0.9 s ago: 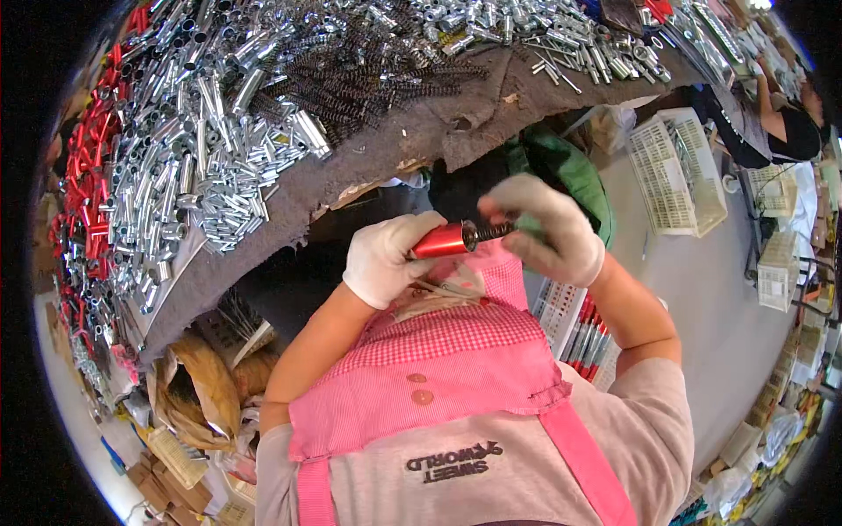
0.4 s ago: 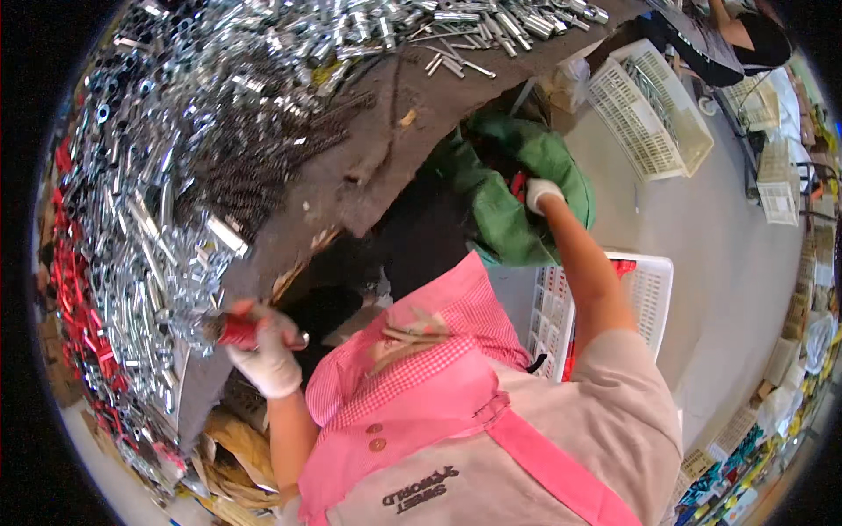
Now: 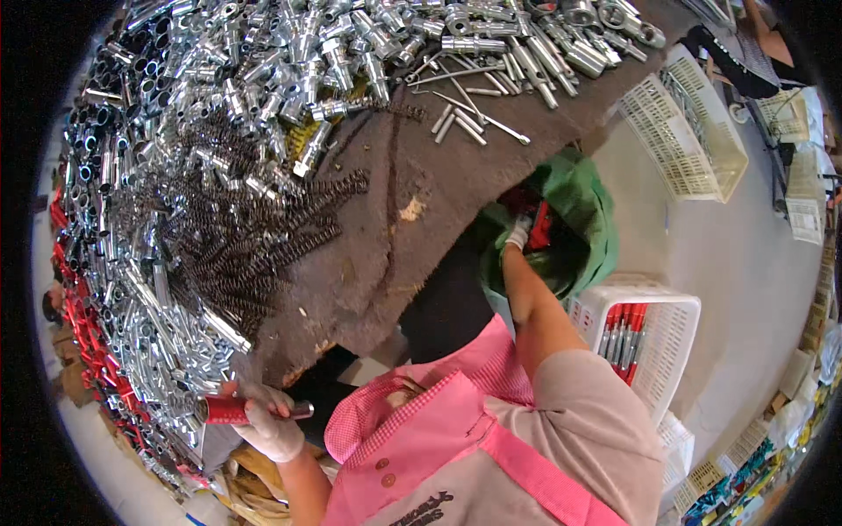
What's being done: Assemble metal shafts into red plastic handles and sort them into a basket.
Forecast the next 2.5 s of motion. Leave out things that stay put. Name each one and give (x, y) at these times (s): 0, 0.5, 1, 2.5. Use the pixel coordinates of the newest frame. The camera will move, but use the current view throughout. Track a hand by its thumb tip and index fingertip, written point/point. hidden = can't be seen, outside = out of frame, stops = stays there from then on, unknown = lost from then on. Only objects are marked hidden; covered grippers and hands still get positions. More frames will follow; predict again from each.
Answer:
red metal cylinder with shaft and spring: (228, 410) (222, 421) (228, 425) (266, 454)
left hand: (249, 403)/(230, 376) (242, 416)/(222, 393) (247, 414)/(227, 397) (296, 466)/(289, 455)
right hand: (506, 227)/(514, 219) (502, 182)/(495, 175) (498, 208)/(491, 204) (298, 450)/(253, 448)

